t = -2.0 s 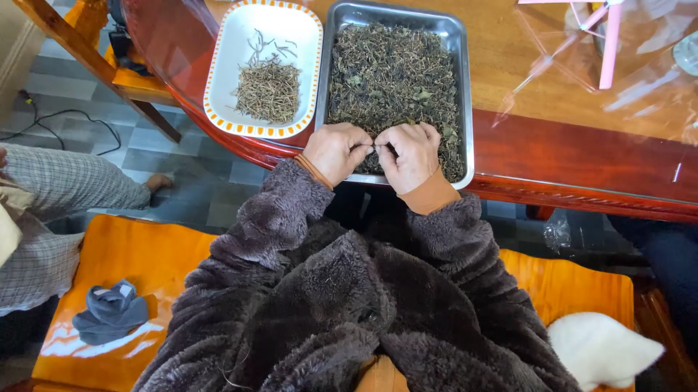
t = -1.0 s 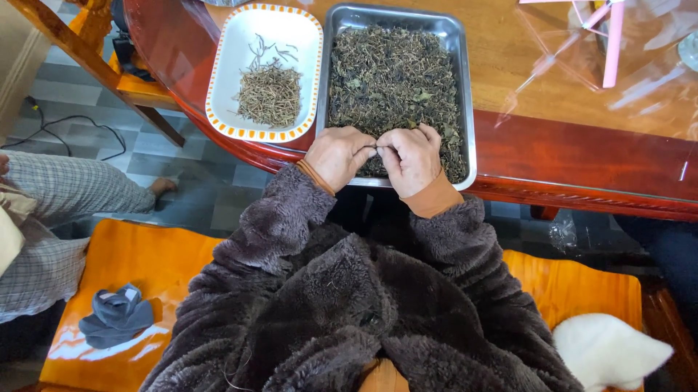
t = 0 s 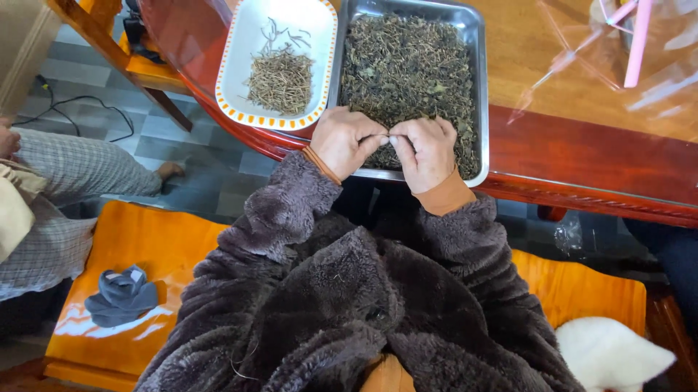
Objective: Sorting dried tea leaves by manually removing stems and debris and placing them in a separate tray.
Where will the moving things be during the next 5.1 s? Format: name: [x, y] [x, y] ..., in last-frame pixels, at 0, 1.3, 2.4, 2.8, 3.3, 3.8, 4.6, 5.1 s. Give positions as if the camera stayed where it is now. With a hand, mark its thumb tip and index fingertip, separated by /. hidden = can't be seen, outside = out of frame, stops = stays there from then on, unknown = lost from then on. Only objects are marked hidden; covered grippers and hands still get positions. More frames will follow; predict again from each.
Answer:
dried tea stem: hidden hidden hidden [386, 104] [389, 118] [376, 109] hidden hidden
left hand: [385, 137]/[385, 137] [273, 69]/[275, 62] [382, 108]/[388, 110] [383, 107]/[387, 99] [385, 119]/[390, 113] [369, 110]/[379, 106] [389, 118]/[383, 124] [374, 117]/[373, 115]
right hand: [395, 134]/[391, 132] [394, 143]/[394, 142] [389, 151]/[390, 152] [388, 151]/[391, 155] [393, 123]/[396, 116] [413, 122]/[411, 124] [408, 136]/[411, 131] [377, 137]/[384, 123]

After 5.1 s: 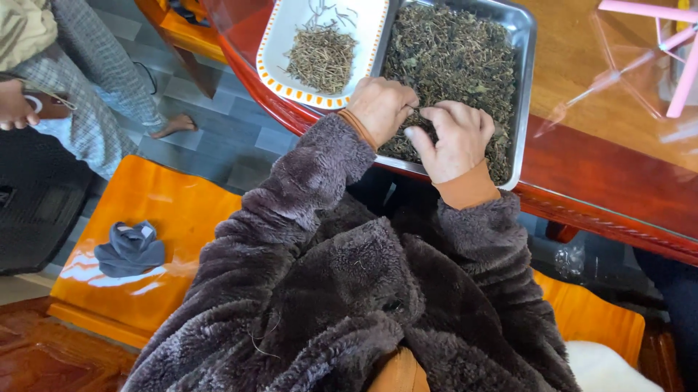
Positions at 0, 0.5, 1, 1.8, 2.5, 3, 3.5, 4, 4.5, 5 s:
dried tea stem: hidden [415, 118] [429, 124] [433, 121] [440, 121] [440, 119] [439, 121] [432, 120] hidden hidden
left hand: [412, 109]/[411, 106] [412, 115]/[413, 114] [427, 133]/[437, 116] [430, 123]/[431, 116] [439, 123]/[434, 118] [439, 122]/[435, 115] [434, 121]/[436, 119] [428, 121]/[422, 126] [341, 46]/[344, 60] [390, 93]/[391, 91]
right hand: [414, 129]/[423, 116] [422, 128]/[423, 125] [435, 122]/[438, 120] [446, 117]/[444, 124] [451, 118]/[447, 119] [450, 117]/[446, 118] [454, 116]/[449, 119] [439, 121]/[438, 123] [443, 133]/[444, 141] [439, 139]/[440, 145]

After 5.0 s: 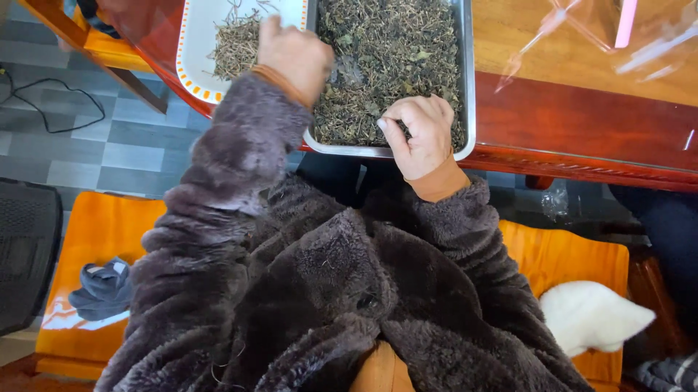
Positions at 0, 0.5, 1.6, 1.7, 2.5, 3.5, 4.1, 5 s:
dried tea stem: hidden hidden [385, 100] [383, 102] [358, 80] hidden hidden hidden
left hand: [328, 78]/[329, 75] [387, 103]/[382, 96] [378, 106]/[378, 102] [377, 106]/[377, 102] [355, 69]/[357, 80] [374, 86]/[384, 75] [377, 99]/[365, 101] [370, 109]/[367, 106]
right hand: [383, 118]/[387, 124] [390, 121]/[393, 127] [394, 100]/[387, 86] [389, 102]/[384, 93] [418, 106]/[411, 104] [407, 110]/[404, 111] [407, 113]/[404, 114] [403, 115]/[403, 113]

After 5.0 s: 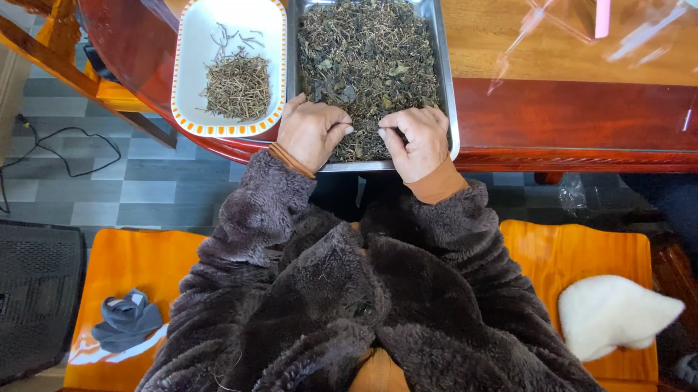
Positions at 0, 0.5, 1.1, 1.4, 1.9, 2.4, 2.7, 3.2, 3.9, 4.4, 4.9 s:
dried tea stem: hidden hidden [362, 133] [362, 132] [347, 130] [332, 122] [330, 131] hidden hidden hidden hidden
left hand: [351, 126]/[347, 124] [351, 128]/[350, 123] [360, 134]/[356, 129] [359, 135]/[357, 132] [345, 132]/[345, 122] [334, 115]/[323, 132] [335, 127]/[331, 127] [361, 136]/[353, 128] [358, 153]/[353, 143] [354, 123]/[349, 121] [352, 115]/[340, 111]
right hand: [381, 129]/[380, 127] [378, 132]/[375, 121] [365, 137]/[361, 125] [365, 132]/[363, 129] [367, 123]/[359, 126] [380, 119]/[378, 117] [384, 126]/[382, 125] [380, 129]/[380, 126] [378, 127]/[377, 128] [354, 133]/[357, 119] [350, 127]/[355, 118]

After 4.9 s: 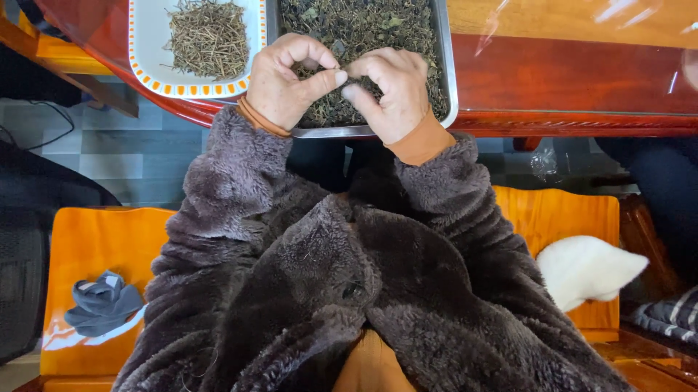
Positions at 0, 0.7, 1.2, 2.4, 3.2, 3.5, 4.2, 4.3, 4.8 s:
dried tea stem: [342, 72] [306, 42] hidden hidden hidden hidden hidden hidden hidden
left hand: [346, 73]/[333, 68] [303, 42]/[302, 38] [221, 36]/outside [335, 80]/[325, 89] [207, 38]/[192, 17] [304, 85]/[309, 83] [342, 67]/[339, 72] [334, 64]/[337, 69] [339, 79]/[343, 51]
right hand: [343, 87]/[348, 77] [369, 82]/[367, 82] [351, 94]/[352, 100] [332, 92]/[341, 97] [321, 102]/[329, 103] [348, 69]/[347, 72] [348, 75]/[350, 71] [341, 76]/[346, 67] [350, 69]/[358, 50]

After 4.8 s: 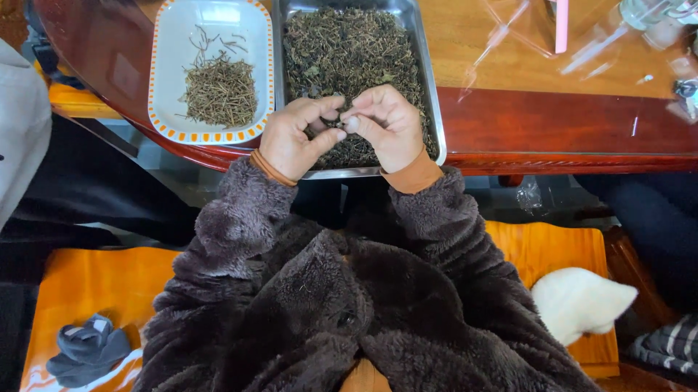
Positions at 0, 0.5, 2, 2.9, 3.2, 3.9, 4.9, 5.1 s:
dried tea stem: [342, 124] [352, 112] [326, 109] [344, 127] [345, 128] hidden hidden hidden
left hand: [338, 127]/[342, 103] [351, 123]/[353, 101] [321, 107]/[315, 118] [339, 121]/[333, 127] [338, 122]/[332, 127] [271, 87]/[271, 98] [309, 95]/[303, 97] [310, 86]/[309, 89]
right hand: [348, 118]/[355, 102] [353, 112]/[356, 105] [361, 131]/[356, 107] [349, 126]/[351, 126] [355, 126]/[355, 130] [346, 129]/[346, 111] [399, 124]/[404, 118] [399, 127]/[402, 123]

